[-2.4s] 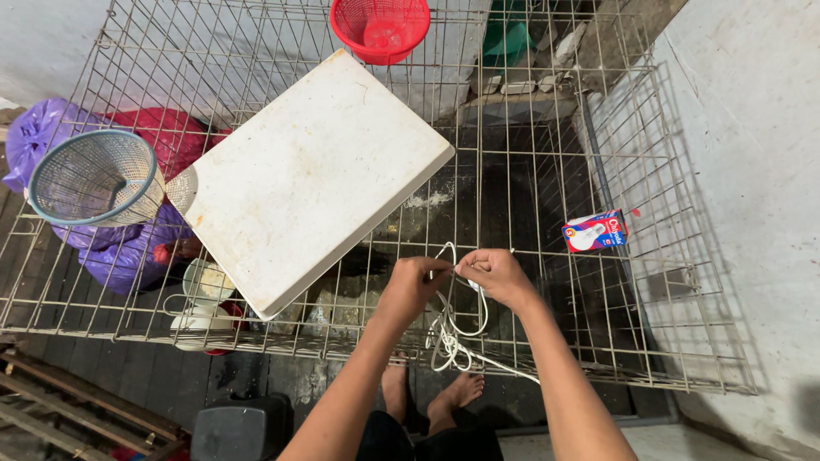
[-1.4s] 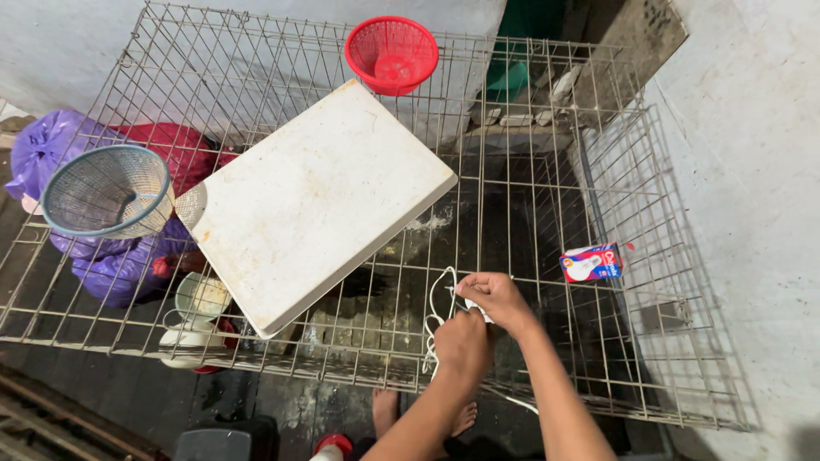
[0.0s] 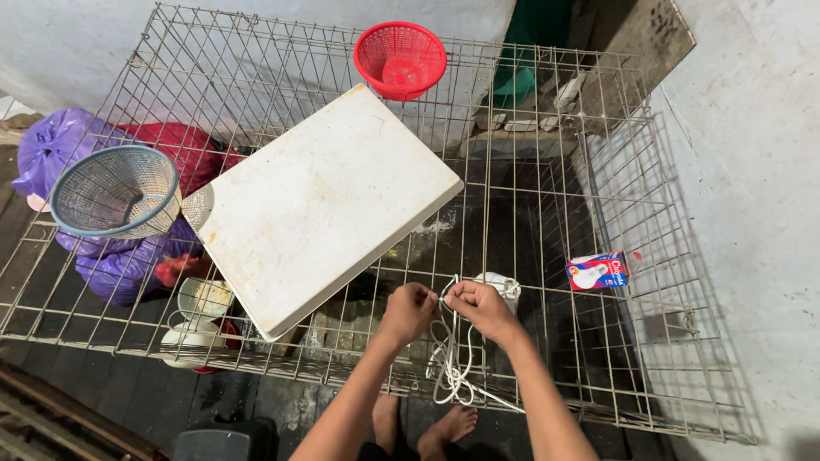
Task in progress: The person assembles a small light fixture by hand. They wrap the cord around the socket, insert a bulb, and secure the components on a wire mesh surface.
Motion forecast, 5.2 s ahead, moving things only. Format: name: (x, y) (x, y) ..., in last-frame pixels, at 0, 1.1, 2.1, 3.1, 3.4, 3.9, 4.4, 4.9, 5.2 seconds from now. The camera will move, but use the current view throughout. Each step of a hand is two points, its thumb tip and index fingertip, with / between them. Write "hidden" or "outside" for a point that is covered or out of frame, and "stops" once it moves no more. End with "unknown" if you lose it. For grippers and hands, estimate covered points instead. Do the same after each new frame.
left hand: (434, 295)/(432, 301) (429, 291)/(424, 298) (474, 345)/(468, 342) (421, 371)/(417, 362) (423, 365)/(421, 359) (443, 308)/(433, 315) (466, 340)/(462, 343) (425, 354)/(424, 353) (429, 354)/(425, 353)

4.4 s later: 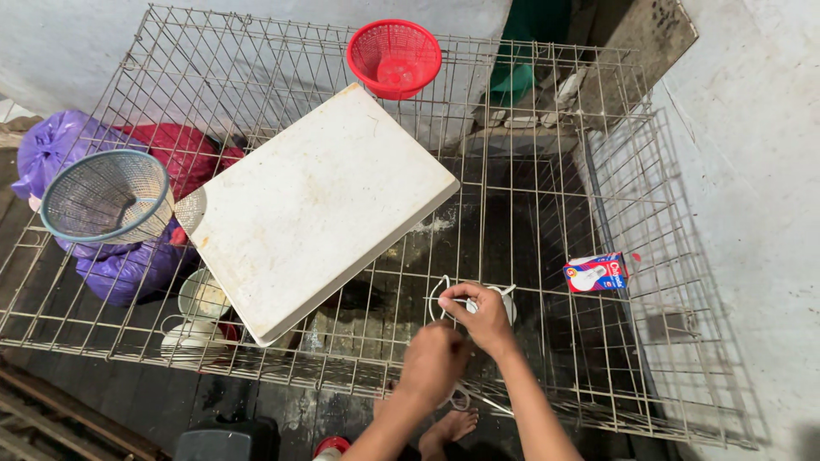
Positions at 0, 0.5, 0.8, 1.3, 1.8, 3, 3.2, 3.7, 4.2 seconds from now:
white lamp socket with shade and cord: (500, 303) (505, 300) (500, 294) (496, 291) (500, 297) (498, 295) (498, 296) (484, 298) (488, 298)
left hand: (466, 344)/(462, 346) (425, 358)/(424, 356) (429, 358)/(425, 356) (434, 295)/(423, 302) (430, 294)/(424, 301) (444, 316)/(438, 312) (450, 307)/(440, 315) (434, 304)/(420, 314) (430, 308)/(420, 313)
right hand: (442, 304)/(445, 299) (437, 306)/(440, 301) (442, 303)/(443, 299) (443, 305)/(443, 300) (440, 304)/(441, 301) (450, 315)/(452, 305) (455, 318)/(451, 307) (459, 319)/(463, 311) (460, 319)/(466, 313)

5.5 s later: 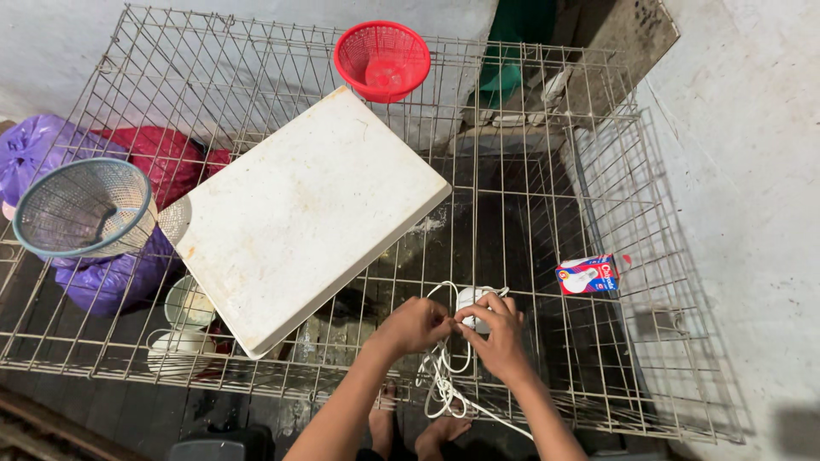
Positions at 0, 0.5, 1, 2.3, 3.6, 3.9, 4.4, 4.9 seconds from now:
left hand: (451, 326)/(446, 327) (450, 329)/(444, 325) (446, 330)/(441, 325) (444, 325)/(441, 324) (454, 322)/(449, 313) (456, 327)/(453, 318) (456, 352)/(457, 348) (437, 366)/(438, 362)
right hand: (456, 329)/(459, 320) (455, 329)/(457, 320) (454, 329)/(456, 321) (485, 310)/(491, 312) (484, 309)/(485, 314) (486, 309)/(487, 312) (477, 312)/(479, 319) (484, 309)/(487, 320)

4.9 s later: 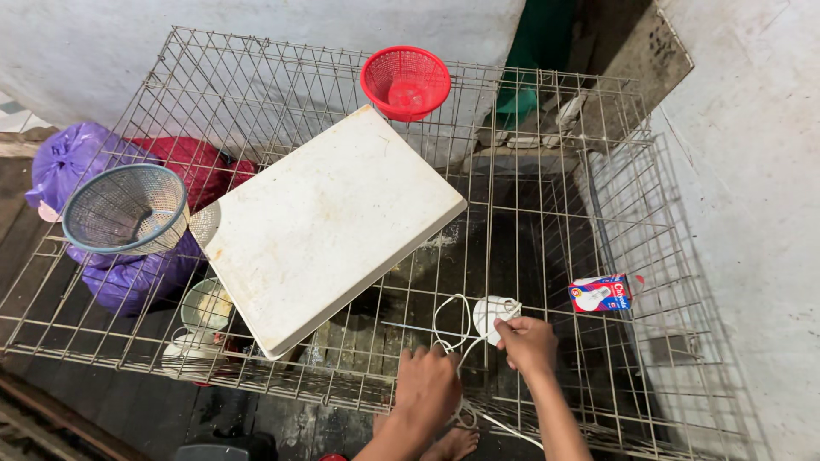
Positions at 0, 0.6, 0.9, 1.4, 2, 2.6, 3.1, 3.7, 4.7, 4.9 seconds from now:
white lamp socket with shade and cord: (495, 318) (495, 313) (501, 311) (503, 303) (499, 312) (496, 309) (502, 319) (506, 334) stops
left hand: (449, 375)/(450, 371) (424, 364)/(423, 363) (401, 364)/(401, 369) (446, 353)/(442, 348) (456, 364)/(462, 346) (452, 353)/(454, 349) (453, 350)/(454, 348) (474, 341)/(476, 330) (518, 313)/(507, 306) (514, 312)/(500, 299)
right hand: (497, 321)/(500, 332) (489, 330)/(492, 339) (493, 323)/(493, 329) (488, 330)/(492, 337) (535, 328)/(530, 330) (522, 308)/(499, 317) (525, 309)/(511, 308) (528, 322)/(521, 332) (549, 341)/(496, 333) (540, 337)/(495, 334)

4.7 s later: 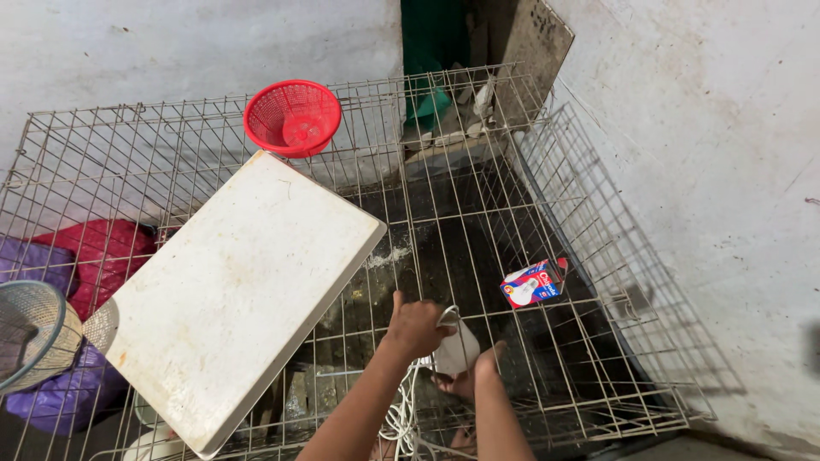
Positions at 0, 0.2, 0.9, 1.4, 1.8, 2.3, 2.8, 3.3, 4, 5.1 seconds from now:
white lamp socket with shade and cord: (455, 348) (450, 348) (457, 349) (458, 342) (455, 339) (444, 350) (448, 352) (449, 348) (471, 336) (461, 352)
clear glass light bulb: hidden hidden (436, 383) (460, 390) (452, 377) (454, 386) (456, 395) (458, 404) (468, 394) (457, 381)
left hand: (454, 333)/(443, 327) (451, 332)/(436, 321) (452, 331)/(438, 322) (449, 330)/(435, 314) (437, 326)/(435, 320) (449, 326)/(437, 317) (449, 329)/(438, 319) (450, 328)/(437, 317) (438, 335)/(433, 309) (434, 389)/(432, 373)
right hand: (501, 343)/(451, 348) (492, 342)/(450, 349) (439, 339)/(432, 345) (457, 371)/(455, 376) (473, 367)/(466, 378) (463, 360)/(448, 366) (452, 358)/(452, 350) (447, 373)/(450, 380) (470, 365)/(463, 370) (472, 362)/(462, 360)

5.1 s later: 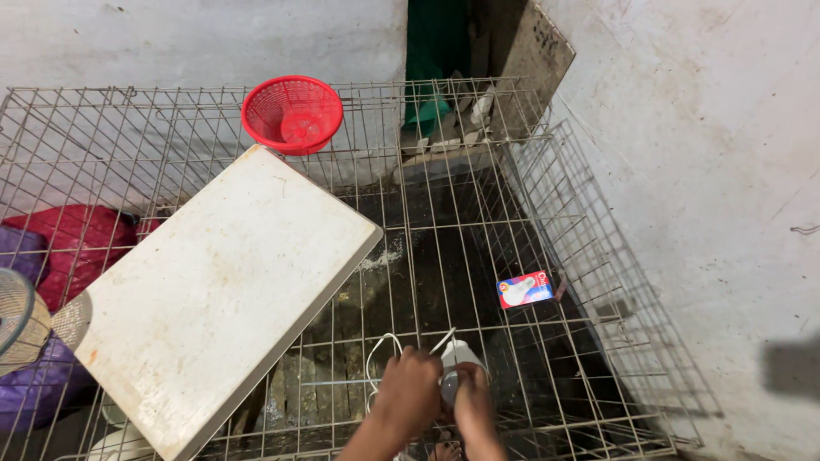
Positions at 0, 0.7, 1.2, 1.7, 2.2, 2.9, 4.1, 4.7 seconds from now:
white lamp socket with shade and cord: (460, 357) (449, 367) (441, 355) (465, 334) (467, 337) (457, 343) (461, 346) (474, 348)
clear glass light bulb: (451, 387) (456, 376) (443, 380) (442, 367) (438, 368) hidden hidden (443, 386)
left hand: (431, 395)/(429, 378) (451, 399)/(433, 356) (448, 403)/(436, 364) (442, 376)/(435, 354) (445, 402)/(435, 386) (459, 416)/(441, 382) (445, 417)/(439, 383) (459, 408)/(439, 367)
right hand: (466, 368)/(456, 366) (468, 369)/(449, 371) (471, 367)/(450, 369) (461, 349)/(441, 349) (454, 348)/(443, 347) (451, 353)/(448, 359) (452, 343)/(439, 352) (456, 341)/(438, 352)

